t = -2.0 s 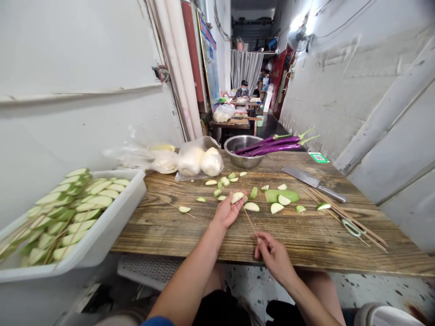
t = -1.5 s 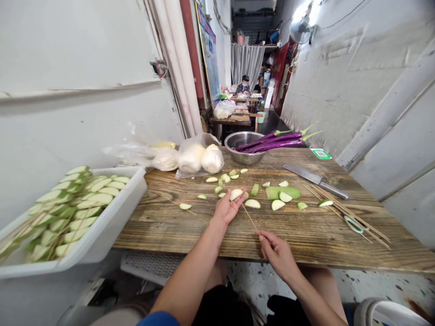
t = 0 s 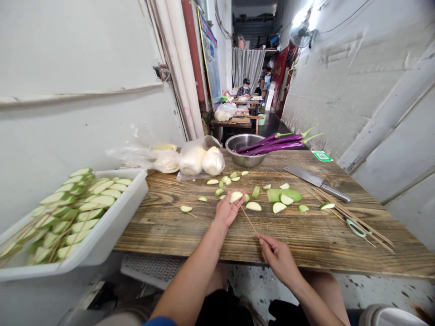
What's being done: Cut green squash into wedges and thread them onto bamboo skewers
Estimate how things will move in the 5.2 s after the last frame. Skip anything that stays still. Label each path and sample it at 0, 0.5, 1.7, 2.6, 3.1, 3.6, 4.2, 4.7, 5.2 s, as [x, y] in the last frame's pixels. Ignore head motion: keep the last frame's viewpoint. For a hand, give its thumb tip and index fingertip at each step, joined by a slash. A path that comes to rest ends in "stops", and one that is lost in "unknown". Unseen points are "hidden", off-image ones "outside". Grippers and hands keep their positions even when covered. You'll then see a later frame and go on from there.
bamboo skewer: [255, 228] [255, 230] [259, 251] [257, 249] [257, 248] [254, 243] [253, 242] [254, 228] [255, 225]
green squash wedge: [236, 197] [238, 198] [239, 199] [240, 200] [239, 200] [238, 198] [239, 200] [245, 192] [246, 190]
left hand: [232, 192]/[236, 191] [235, 194]/[238, 192] [237, 195]/[240, 195] [238, 196]/[241, 196] [238, 196]/[241, 195] [235, 194]/[239, 194] [237, 195]/[241, 196] [236, 190]/[242, 190] [242, 194]/[243, 188]
right hand: [259, 239]/[252, 237] [259, 239]/[252, 237] [248, 222]/[240, 224] [246, 219]/[239, 221] [245, 218]/[238, 220] [244, 216]/[238, 218] [244, 216]/[238, 220] [249, 209]/[243, 208] [251, 207]/[245, 211]

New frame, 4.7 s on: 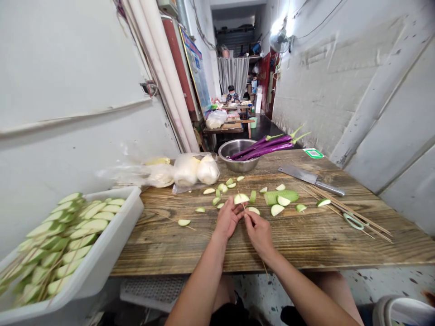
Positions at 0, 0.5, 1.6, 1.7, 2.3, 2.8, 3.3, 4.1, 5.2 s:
bamboo skewer: [254, 234] [254, 231] [257, 245] [257, 246] [255, 244] [256, 244] [256, 245] [255, 235] [251, 236]
green squash wedge: [241, 198] [242, 196] [233, 202] [233, 202] [234, 203] [235, 203] [236, 203] [243, 194] [227, 200]
left hand: [232, 197]/[238, 197] [238, 200]/[239, 194] [230, 200]/[232, 200] [229, 200]/[231, 200] [231, 201]/[232, 201] [233, 202]/[233, 201] [233, 202]/[235, 202] [230, 197]/[237, 195] [224, 198]/[227, 196]
right hand: [247, 215]/[241, 214] [248, 213]/[243, 217] [243, 225]/[234, 217] [243, 225]/[235, 217] [243, 223]/[235, 218] [243, 222]/[235, 221] [242, 220]/[236, 223] [247, 212]/[243, 209] [242, 223]/[239, 232]

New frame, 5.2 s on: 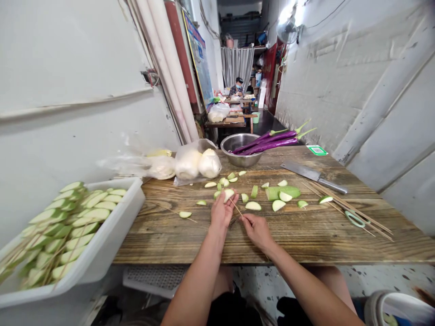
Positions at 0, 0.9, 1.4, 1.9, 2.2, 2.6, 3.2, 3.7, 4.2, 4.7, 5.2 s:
bamboo skewer: [251, 230] [254, 223] [289, 226] [286, 227] [266, 227] [256, 229] stops
green squash wedge: [228, 194] [243, 198] [283, 210] [279, 210] [260, 217] [251, 223] stops
green squash wedge: [254, 206] [254, 206] [256, 206] [251, 210] [225, 197] [228, 194] [233, 197] stops
left hand: [226, 192]/[229, 190] [233, 193]/[243, 191] [257, 212]/[259, 201] [255, 208]/[253, 203] [227, 191]/[227, 190] [224, 190]/[230, 188] [232, 192]/[233, 193] stops
right hand: [243, 218]/[240, 226] [248, 207]/[245, 212] [287, 222]/[281, 222] [284, 223]/[277, 223] [268, 228]/[262, 227] [259, 234]/[252, 228] [259, 236]/[252, 231] [259, 237]/[252, 232] [259, 236]/[252, 231] [258, 236]/[252, 230] [256, 234]/[248, 230]

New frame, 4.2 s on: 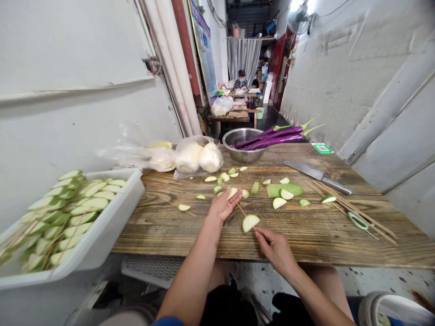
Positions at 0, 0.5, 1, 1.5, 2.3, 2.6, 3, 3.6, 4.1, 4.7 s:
bamboo skewer: [255, 229] [255, 229] [252, 228] [251, 228] [249, 226] [249, 226] [249, 224] [248, 221] [247, 213] [297, 219]
green squash wedge: [250, 222] [250, 222] [247, 221] [247, 221] [246, 219] [246, 218] [246, 218] [245, 214] [244, 206] [295, 211]
green squash wedge: [232, 193] [233, 193] [233, 194] [234, 194] [236, 196] [237, 196] [238, 197] [240, 198] [241, 197] [293, 200]
left hand: [231, 188]/[233, 189] [231, 189]/[233, 190] [233, 190]/[233, 190] [233, 190]/[234, 191] [235, 192]/[236, 192] [236, 192]/[236, 192] [237, 192]/[236, 194] [240, 194]/[238, 195] [233, 187]/[241, 191] [253, 196]/[258, 181]
right hand: [258, 233]/[251, 228] [257, 233]/[251, 227] [254, 231]/[247, 227] [254, 232]/[246, 227] [252, 229]/[245, 227] [252, 229]/[244, 226] [252, 228]/[244, 226] [250, 223]/[243, 222] [249, 216]/[242, 212] [300, 222]/[294, 217]

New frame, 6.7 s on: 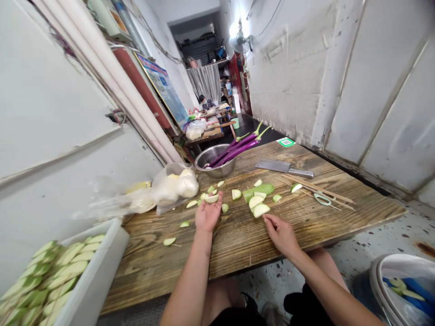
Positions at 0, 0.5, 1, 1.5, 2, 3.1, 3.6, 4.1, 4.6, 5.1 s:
bamboo skewer: [264, 216] [236, 233] [237, 233] [237, 234] [236, 233] stops
green squash wedge: [261, 210] [232, 228] [233, 227] [233, 227] [232, 227] stops
green squash wedge: [256, 202] [225, 220] [226, 219] [227, 219] [225, 220] stops
left hand: [207, 198]/[213, 193] [207, 206]/[206, 197] [210, 206]/[213, 197] [210, 203]/[212, 198] [210, 201]/[213, 200] stops
right hand: [266, 220]/[261, 217] [238, 237]/[233, 235] [239, 238]/[235, 235] [239, 237]/[236, 233] [237, 237]/[234, 234] [234, 239]/[230, 236] stops

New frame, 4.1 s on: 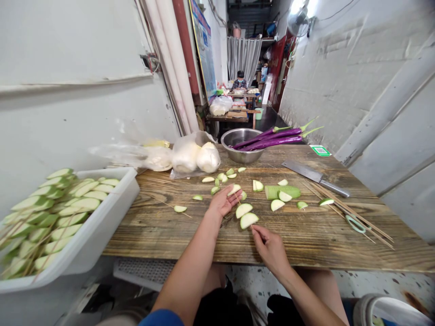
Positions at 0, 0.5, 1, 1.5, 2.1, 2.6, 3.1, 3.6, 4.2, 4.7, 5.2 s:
right hand: [254, 231]/[248, 227] [254, 231]/[247, 226] [254, 231]/[247, 226] [254, 230]/[247, 227] [254, 229]/[247, 226] [253, 228]/[246, 226] [251, 226]/[244, 224] [250, 225]/[243, 224] stops

